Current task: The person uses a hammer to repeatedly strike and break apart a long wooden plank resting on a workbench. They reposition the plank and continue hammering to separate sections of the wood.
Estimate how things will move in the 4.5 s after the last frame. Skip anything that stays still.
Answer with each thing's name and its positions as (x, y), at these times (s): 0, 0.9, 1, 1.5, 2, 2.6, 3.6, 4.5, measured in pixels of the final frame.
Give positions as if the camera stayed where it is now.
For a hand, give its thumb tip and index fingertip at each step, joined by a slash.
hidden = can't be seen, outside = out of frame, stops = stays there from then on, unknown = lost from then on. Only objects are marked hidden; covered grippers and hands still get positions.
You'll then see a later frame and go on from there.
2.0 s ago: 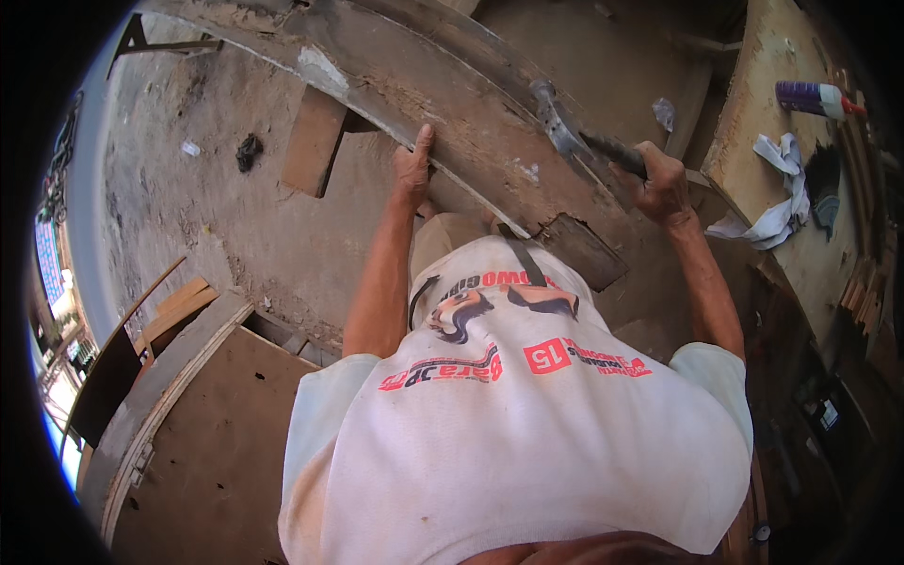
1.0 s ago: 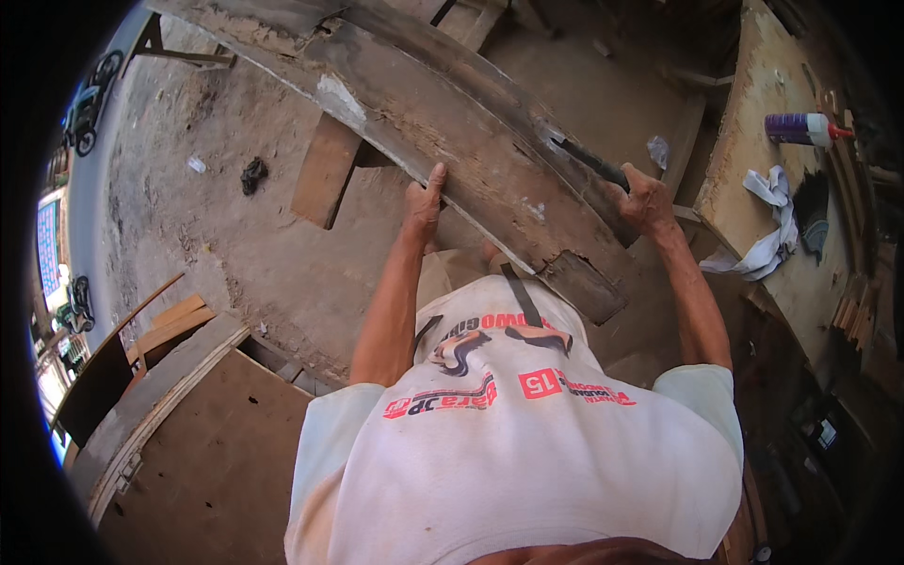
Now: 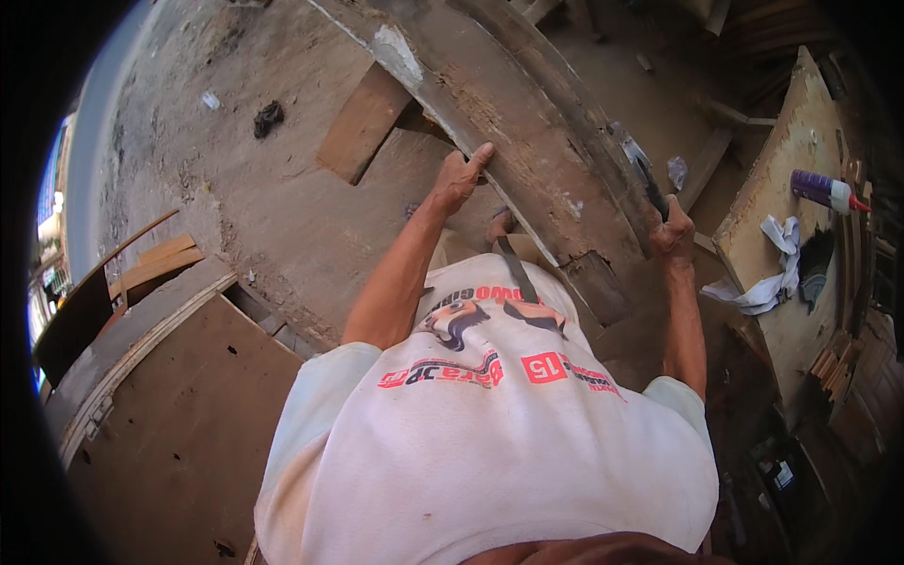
claw hammer with dark handle: (651, 186) (530, 165) (528, 190) (506, 124) (505, 128) (487, 133) (472, 140) (432, 90)
left hand: (490, 146)/(489, 164) (315, 270)/(319, 277) (312, 282)/(317, 290) (316, 221)/(323, 225) (317, 247)/(322, 252) (311, 249)/(317, 256) (293, 235)/(292, 242) (258, 200)/(255, 209)
right hand: (644, 202)/(660, 207) (494, 185)/(501, 200) (478, 198)/(489, 209) (459, 152)/(487, 157) (446, 143)/(471, 148) (452, 148)/(479, 163) (451, 144)/(468, 168) (416, 84)/(433, 107)

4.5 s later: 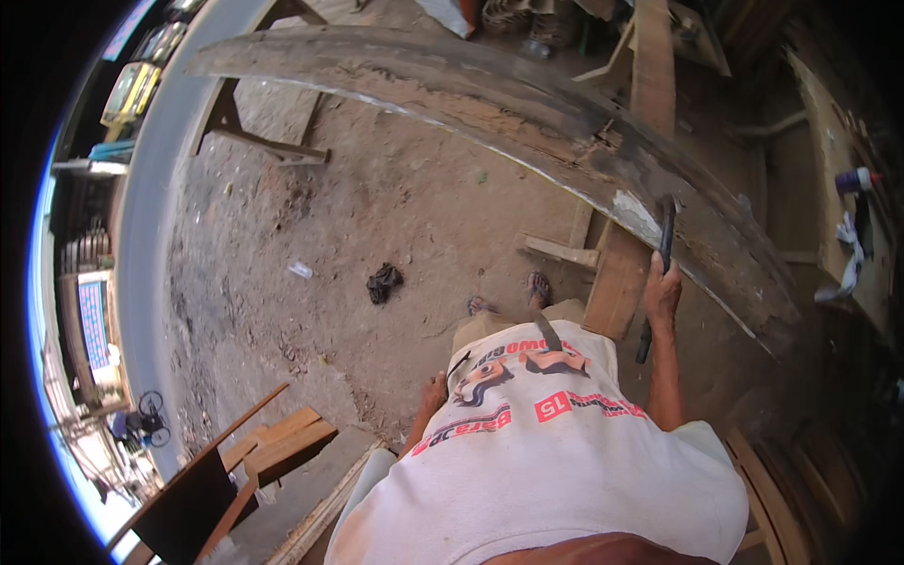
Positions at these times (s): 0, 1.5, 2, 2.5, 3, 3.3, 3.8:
claw hammer with dark handle: (664, 254) (703, 216) (634, 208) (626, 215) (624, 199) (603, 218) (736, 173)
left hand: (443, 371)/(435, 378) (458, 69)/(426, 62) stops
right hand: (658, 253)/(659, 266) (679, 208)/(667, 220) (617, 223)/(617, 238) (603, 228)/(611, 233) (605, 214)/(614, 229) (592, 234)/(603, 243) (694, 136)/(688, 146)

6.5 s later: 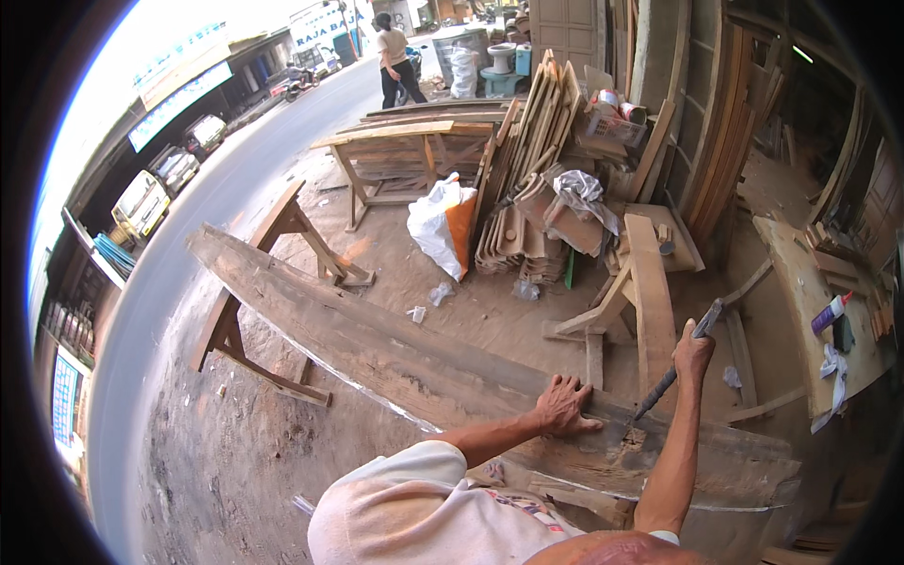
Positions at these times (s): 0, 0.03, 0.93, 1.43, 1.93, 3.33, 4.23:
claw hammer with dark handle: (678, 364) (677, 360) (732, 442) (659, 457) (680, 448) (655, 451) (654, 453)
left hand: (599, 425)/(587, 386) (598, 425)/(587, 386) (591, 399)/(587, 372) stops
right hand: (690, 319)/(685, 342) (687, 314)/(683, 337) (721, 429)/(716, 439) (655, 467)/(653, 477) (661, 474)/(663, 479) (658, 471)/(663, 480) (650, 473)/(647, 485)

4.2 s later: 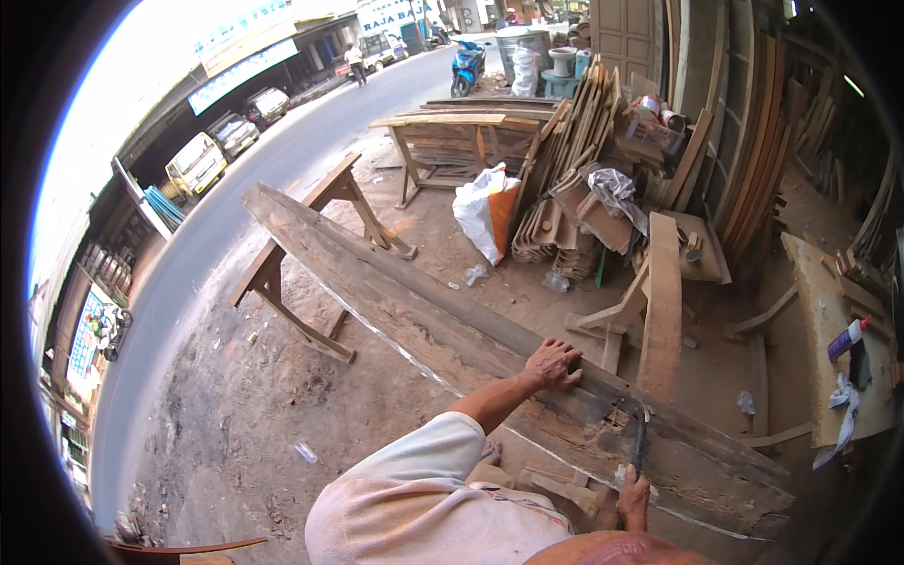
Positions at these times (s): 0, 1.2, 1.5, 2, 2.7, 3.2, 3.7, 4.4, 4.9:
claw hammer with dark handle: (638, 446) (631, 448) (637, 447) (639, 436) (639, 431) (628, 427) (681, 481) (667, 496) (665, 494)
left hand: (578, 373)/(579, 353) (577, 371)/(577, 351) (576, 368)/(578, 348) (575, 365)/(579, 346) (575, 370)/(579, 350) (572, 371)/(574, 350) (584, 389)/(597, 367) (607, 431)/(622, 415) (604, 426)/(619, 407)
right hand: (630, 465)/(627, 481) (620, 471)/(623, 481) (627, 471)/(627, 484) (636, 460)/(645, 467) (641, 451)/(650, 462) (628, 448)/(630, 465) (689, 460)/(670, 472) (698, 481)/(680, 487) (690, 489)/(675, 485)

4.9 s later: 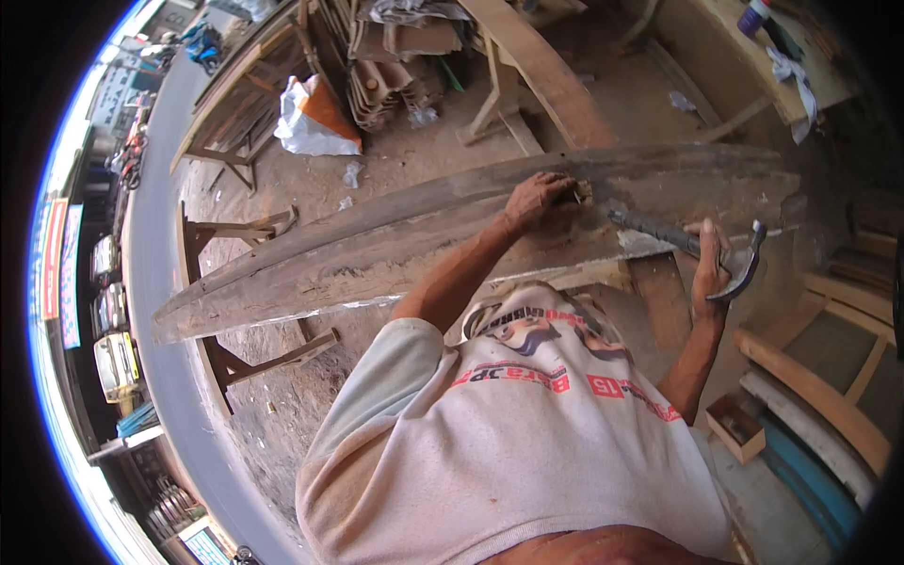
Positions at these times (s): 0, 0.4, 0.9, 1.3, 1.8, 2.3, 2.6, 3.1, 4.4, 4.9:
claw hammer with dark handle: (689, 244) (670, 272) (631, 260) (607, 254) (623, 202) (603, 133) (591, 113) (567, 108) (543, 96) (656, 120)
left hand: (573, 207)/(572, 180) (572, 210)/(572, 181) (573, 212)/(577, 179) (573, 207)/(576, 181) (579, 205)/(576, 176) (578, 206)/(568, 164) stops
right hand: (713, 228)/(692, 229) (705, 279)/(682, 264) (656, 278)/(641, 266) (624, 266)/(614, 261) (629, 171)/(624, 197) (595, 83)/(598, 116) (574, 64)/(582, 94) (545, 53)/(560, 82) (491, 50)/(511, 62) (627, 46)/(645, 88)

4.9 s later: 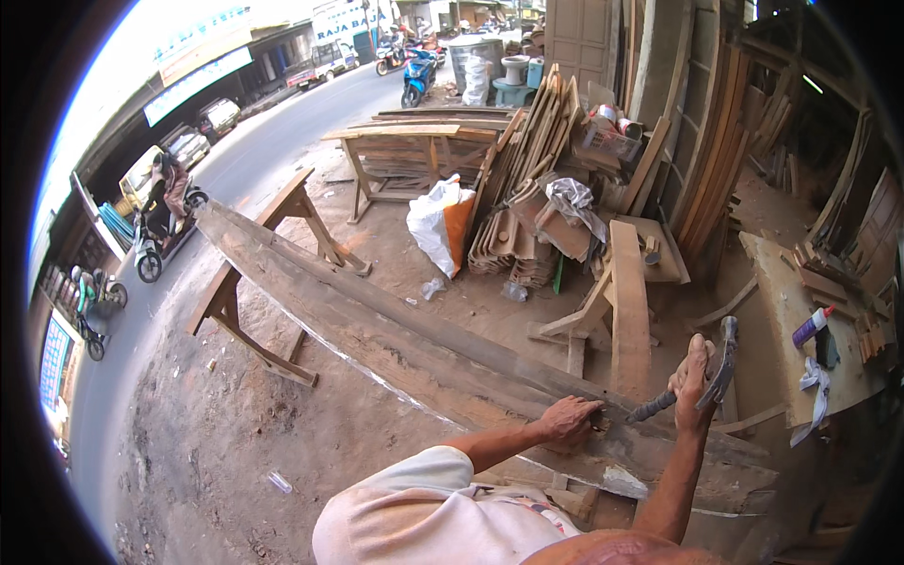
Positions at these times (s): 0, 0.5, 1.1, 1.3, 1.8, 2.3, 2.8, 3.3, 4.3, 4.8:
claw hammer with dark handle: (685, 391) (657, 420) (676, 463) (609, 455) (615, 445) (616, 452) (618, 453) (603, 458) (640, 435) (632, 473)
left hand: (586, 427)/(599, 402) (568, 402)/(576, 375) (544, 387)/(544, 372) stops
right hand: (696, 338)/(691, 369) (640, 438)/(638, 442) (636, 490)/(633, 491) (607, 483)/(612, 488) (608, 473)/(616, 479) (606, 476)/(612, 482) (609, 475)/(617, 479) (598, 486)/(609, 489) (644, 459)/(658, 459) (641, 468)/(654, 461)

